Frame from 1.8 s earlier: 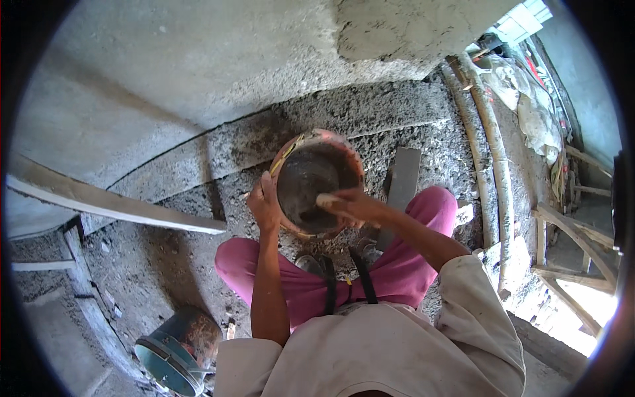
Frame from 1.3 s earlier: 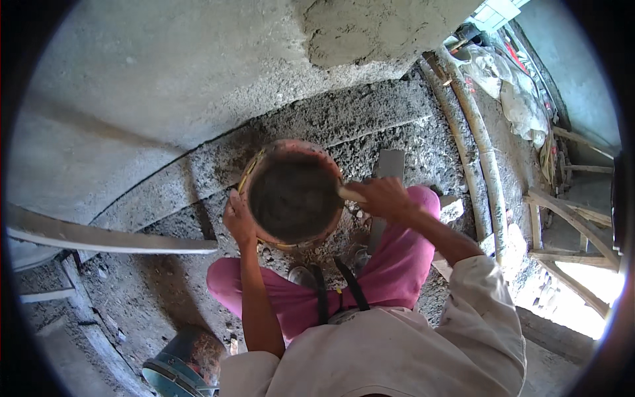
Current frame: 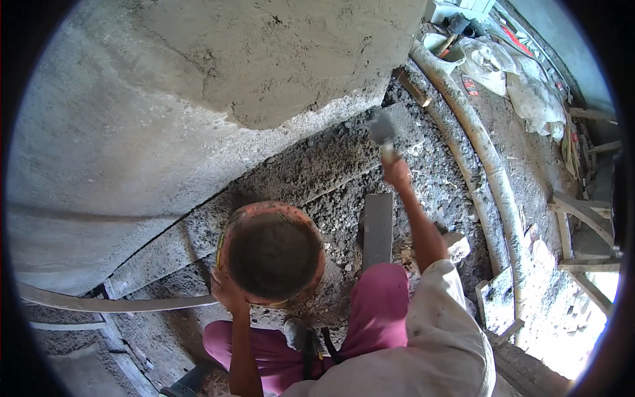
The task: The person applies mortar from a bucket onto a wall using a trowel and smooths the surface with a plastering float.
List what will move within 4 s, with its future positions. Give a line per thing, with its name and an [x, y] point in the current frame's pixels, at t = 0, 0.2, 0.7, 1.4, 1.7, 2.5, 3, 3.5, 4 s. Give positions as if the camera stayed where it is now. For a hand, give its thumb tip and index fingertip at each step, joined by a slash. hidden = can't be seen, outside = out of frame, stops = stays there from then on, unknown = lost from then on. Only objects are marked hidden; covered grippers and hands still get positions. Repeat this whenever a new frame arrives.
orange mortar bucket: [271, 253] [273, 252] [272, 253] [271, 258] [263, 256] [244, 256] [267, 277] [329, 241] [312, 243]
pointed trowel with wooden handle: [384, 138] [339, 168] [296, 212] [282, 267] [310, 240] [425, 241] [513, 272] [530, 253] [486, 184]
long rectangular plastering float: [378, 230] [378, 230] [378, 230] [378, 230] [378, 230] [397, 242] [484, 262] [479, 252] [480, 261]
left hand: [213, 270]/[221, 268] [220, 267]/[224, 266] [219, 265]/[228, 266] [223, 259]/[232, 254] [214, 261]/[215, 266] [187, 269]/[185, 276] [220, 255]/[231, 264] [264, 227]/[268, 239] [248, 253]/[259, 252]
right hand: [382, 155]/[390, 152] [350, 190]/[357, 180] [341, 224]/[330, 207] [313, 282]/[305, 266] [360, 257]/[356, 236] [401, 278]/[415, 272] [481, 285]/[487, 292] [497, 277]/[497, 273] [452, 241]/[453, 223]

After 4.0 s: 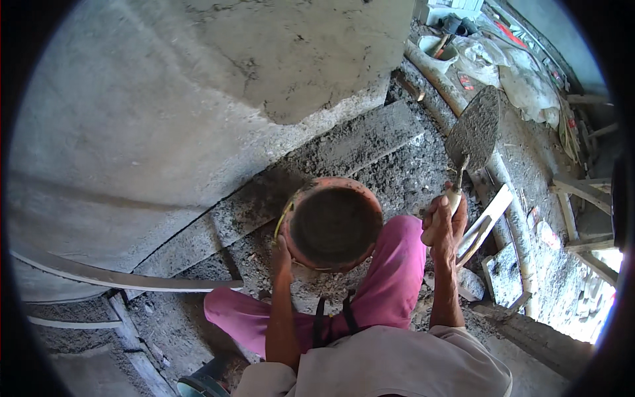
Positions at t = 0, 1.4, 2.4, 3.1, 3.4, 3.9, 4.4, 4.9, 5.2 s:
orange mortar bucket: [330, 224] [286, 236] [285, 235] [291, 242] [293, 241] [295, 244] [291, 238] [294, 244] [294, 243]
pointed trowel with wooden handle: [467, 151] [317, 260] [340, 232] [329, 270] [310, 265] [327, 265] [369, 192] [327, 223] [329, 266]
left hand: [274, 234]/[282, 235] [255, 199]/[265, 205] [255, 206]/[267, 207] [265, 215]/[273, 216] [265, 211]/[274, 212] [264, 211]/[270, 213] [266, 211]/[274, 213] [267, 213]/[270, 212] [270, 218]/[280, 216]
right hand: [444, 197]/[446, 186] [313, 278]/[318, 284] [335, 204]/[354, 210] [321, 291]/[332, 290] [309, 279]/[307, 286] [328, 285]/[315, 281] [361, 179]/[370, 183] [312, 259]/[327, 253] [321, 282]/[330, 285]

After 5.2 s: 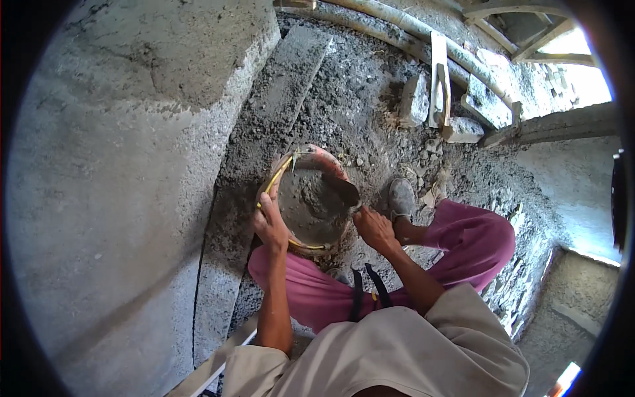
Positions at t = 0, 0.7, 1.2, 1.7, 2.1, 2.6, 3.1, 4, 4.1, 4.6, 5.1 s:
pointed trowel with wooden handle: [348, 198] [351, 182] [377, 38] [330, 144] [345, 210] [331, 204] [476, 121] [365, 208] [343, 215] [333, 205] [487, 98]
left hand: [264, 194]/[271, 187] [258, 194]/[264, 189] [262, 193]/[265, 196] [269, 193]/[271, 189] [270, 194]/[276, 183] [261, 191]/[267, 190] [265, 192]/[270, 190] [276, 194]/[280, 185] [281, 194]/[286, 185] [260, 195]/[265, 190] [255, 195]/[261, 198]
right hand: [354, 217]/[363, 214] [365, 198]/[351, 208] [356, 25]/[362, 30] [346, 177]/[353, 168] [352, 217]/[355, 227] [352, 219]/[350, 231] [414, 134]/[425, 129] [369, 227]/[377, 223] [347, 224]/[352, 227] [349, 219]/[345, 230] [428, 90]/[440, 93]

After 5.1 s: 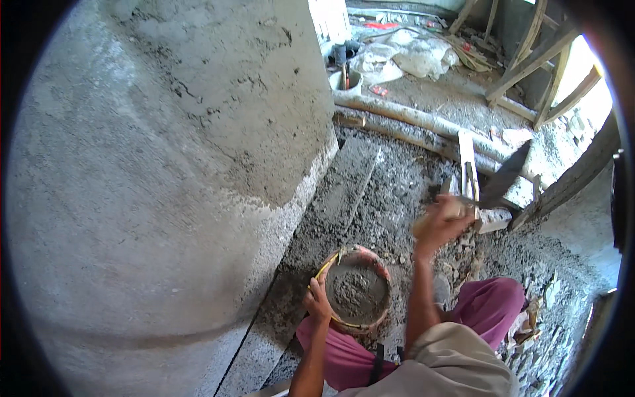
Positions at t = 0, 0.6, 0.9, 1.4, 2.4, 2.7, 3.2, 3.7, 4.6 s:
pointed trowel with wooden handle: [488, 194] [389, 270] [389, 302] [374, 300] [167, 222] [402, 279] [373, 302] [421, 239] [362, 266]
left hand: [313, 281]/[317, 284] [326, 283]/[318, 274] [337, 286]/[339, 282] [321, 280]/[324, 280] [325, 292]/[313, 290] [323, 282]/[322, 281] [321, 280]/[320, 280] [305, 283]/[307, 283] [311, 286]/[309, 284]
right hand: [443, 199]/[454, 199] [394, 294]/[402, 292] [394, 307]/[400, 311] [386, 309]/[387, 319] [225, 289]/[223, 251] [404, 298]/[411, 295] [386, 306]/[387, 315] [431, 256]/[413, 261] [358, 290]/[364, 272]

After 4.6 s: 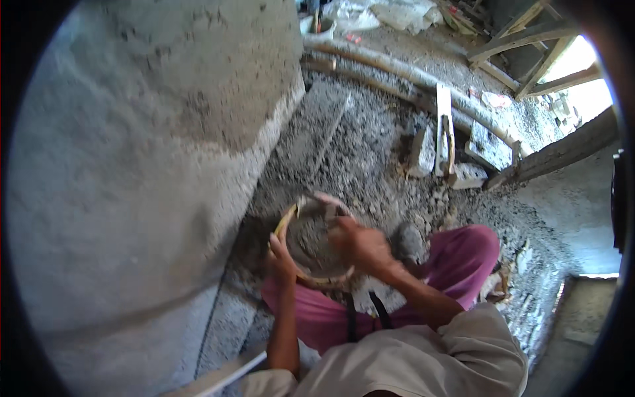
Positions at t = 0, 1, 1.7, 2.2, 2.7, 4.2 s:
orange mortar bucket: [314, 239] [316, 233] [321, 252] [317, 250] [308, 253] [320, 260]
pointed trowel with wooden handle: [331, 215] [351, 254] [477, 164] hidden [365, 239] [75, 239]
left hand: [277, 239]/[275, 236] [287, 239]/[291, 230] [282, 239]/[287, 240] [280, 240]/[278, 241] [285, 238]/[286, 236] [274, 239]/[279, 240]
right hand: [327, 242]/[333, 223] [362, 263]/[368, 272] [458, 196]/[450, 184] [146, 337]/[133, 312] [370, 264]/[376, 263] [142, 266]/[151, 239]

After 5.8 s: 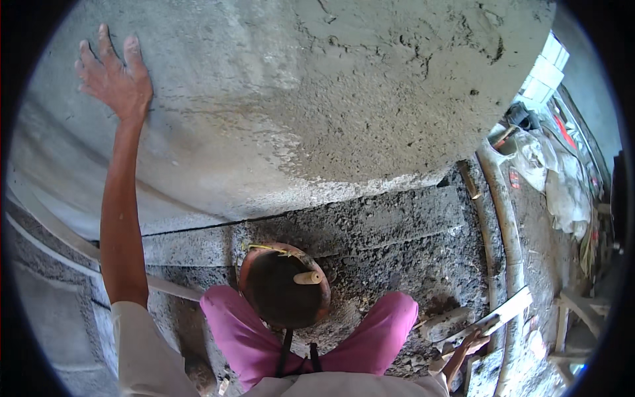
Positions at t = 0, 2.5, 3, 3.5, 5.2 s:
long rectangular plastering float: [485, 324] [408, 163] [436, 158] [440, 158] [388, 139]
right hand: [479, 328]/[488, 333] [422, 163]/[428, 166] [452, 161]/[449, 161] [457, 162]/[454, 161] [394, 148]/[410, 149]

